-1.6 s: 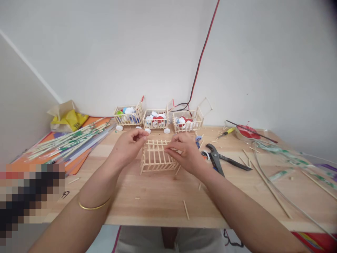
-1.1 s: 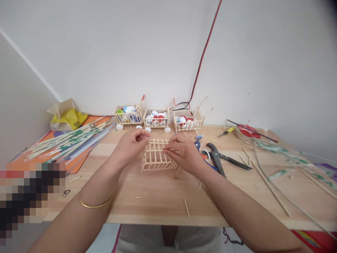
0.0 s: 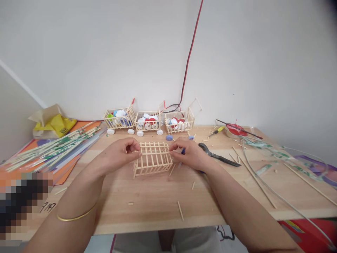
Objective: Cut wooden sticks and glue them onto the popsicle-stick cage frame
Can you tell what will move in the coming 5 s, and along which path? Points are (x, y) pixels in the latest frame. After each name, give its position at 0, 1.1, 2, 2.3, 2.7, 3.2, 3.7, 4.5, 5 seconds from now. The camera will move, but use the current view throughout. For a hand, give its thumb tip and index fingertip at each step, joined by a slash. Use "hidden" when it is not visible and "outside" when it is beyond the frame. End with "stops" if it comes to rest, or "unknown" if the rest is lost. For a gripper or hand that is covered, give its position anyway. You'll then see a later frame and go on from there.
left hand: (142, 154)/(138, 153) (139, 157)/(138, 158) (142, 145)/(143, 142) (145, 150)/(147, 145) (143, 149)/(144, 147) (140, 156)/(137, 158) (141, 154)/(138, 159) (137, 154)/(137, 158) (136, 157)/(135, 161)
right hand: (173, 152)/(170, 153) (172, 155)/(170, 156) (171, 148)/(167, 145) (166, 150)/(161, 146) (168, 150)/(164, 148) (172, 154)/(171, 156) stops

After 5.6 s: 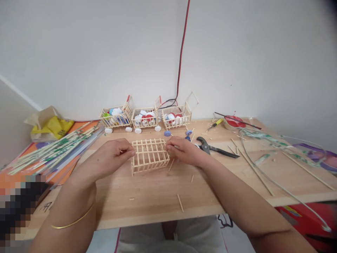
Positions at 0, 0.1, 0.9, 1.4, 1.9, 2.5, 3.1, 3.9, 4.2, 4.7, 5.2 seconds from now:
left hand: (136, 151)/(132, 158) (136, 152)/(132, 158) (136, 153)/(134, 157) (135, 153)/(134, 156) (134, 154)/(134, 157) (134, 156)/(134, 159) (132, 153)/(134, 150) (137, 150)/(139, 138) (140, 151)/(141, 139) (139, 151)/(139, 140) (135, 155)/(134, 155)

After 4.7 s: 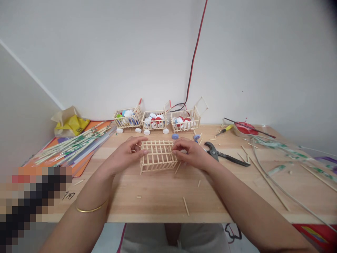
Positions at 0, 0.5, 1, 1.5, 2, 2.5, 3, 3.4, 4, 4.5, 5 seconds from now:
left hand: (149, 150)/(149, 140) (145, 154)/(144, 154) (145, 154)/(144, 155) (144, 153)/(142, 155) (146, 154)/(143, 156) (145, 153)/(143, 155) (143, 151)/(142, 154) (140, 155)/(138, 157) (141, 155)/(139, 157) (141, 159)/(141, 140) (144, 171)/(146, 133)
right hand: (174, 153)/(174, 154) (175, 154)/(175, 155) (174, 155)/(174, 156) (175, 154)/(175, 155) (176, 154)/(176, 156) (175, 154)/(176, 157) (173, 155)/(174, 157) (172, 157)/(172, 159) (172, 156)/(172, 159) (173, 156)/(173, 152) (178, 144)/(175, 133)

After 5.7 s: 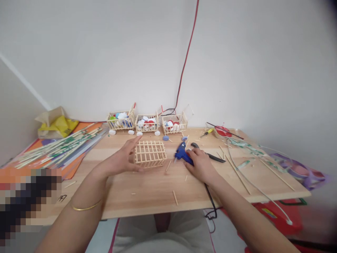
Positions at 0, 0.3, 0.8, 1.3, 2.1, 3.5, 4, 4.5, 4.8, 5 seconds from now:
blue hot glue gun: (184, 154) (188, 151) (159, 168) (155, 168) (154, 167) (184, 156) stops
left hand: (142, 168)/(142, 135) (135, 152)/(136, 151) (137, 153)/(137, 156) stops
right hand: (186, 162)/(185, 154) (187, 159)/(188, 150) (158, 175)/(159, 171) (156, 174)/(159, 173) (155, 173)/(161, 175) (176, 155)/(174, 150) (166, 153)/(164, 155) stops

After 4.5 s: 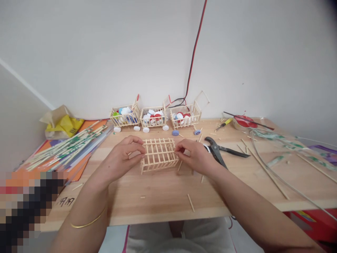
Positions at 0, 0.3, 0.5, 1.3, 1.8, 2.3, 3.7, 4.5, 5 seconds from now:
left hand: (143, 154)/(145, 156) (143, 153)/(145, 156) (143, 153)/(145, 156) (151, 174)/(144, 129) (152, 168)/(151, 132) (157, 174)/(160, 138) (123, 129)/(124, 142) (127, 131)/(130, 133) (153, 173)/(148, 131)
right hand: (179, 152)/(176, 154) (179, 153)/(177, 155) (180, 153)/(177, 155) (176, 164)/(174, 136) (174, 166)/(171, 137) (170, 171)/(166, 141) (173, 170)/(168, 141) (174, 165)/(170, 140) (173, 165)/(170, 138)

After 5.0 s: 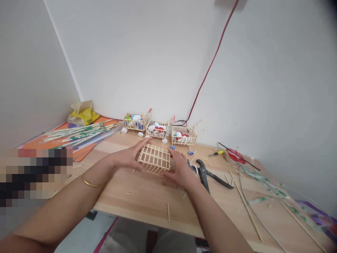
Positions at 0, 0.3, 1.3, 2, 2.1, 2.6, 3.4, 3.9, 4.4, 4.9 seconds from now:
wooden stick cage frame: (155, 159) (157, 157) (159, 161) (154, 147) (154, 147) (152, 144) (156, 149) (157, 157) (158, 157) (155, 147)
thin wooden stick: (155, 157) (157, 156) (158, 157) (154, 144) (154, 143) (155, 145) (156, 147) (157, 156) (157, 155) (155, 145)
left hand: (145, 172)/(151, 138) (152, 168)/(153, 136) (154, 173)/(158, 144) (149, 156)/(148, 131) (149, 155)/(148, 131) (143, 141)/(148, 135) (151, 159)/(150, 133) (153, 168)/(156, 141) (150, 170)/(153, 137) (150, 157)/(148, 131)
right hand: (163, 173)/(167, 149) (163, 173)/(167, 147) (160, 177)/(162, 152) (173, 159)/(177, 147) (174, 158)/(178, 148) (171, 169)/(171, 166) (179, 163)/(176, 160) (162, 169)/(164, 151) (160, 175)/(163, 151) (174, 162)/(174, 160)

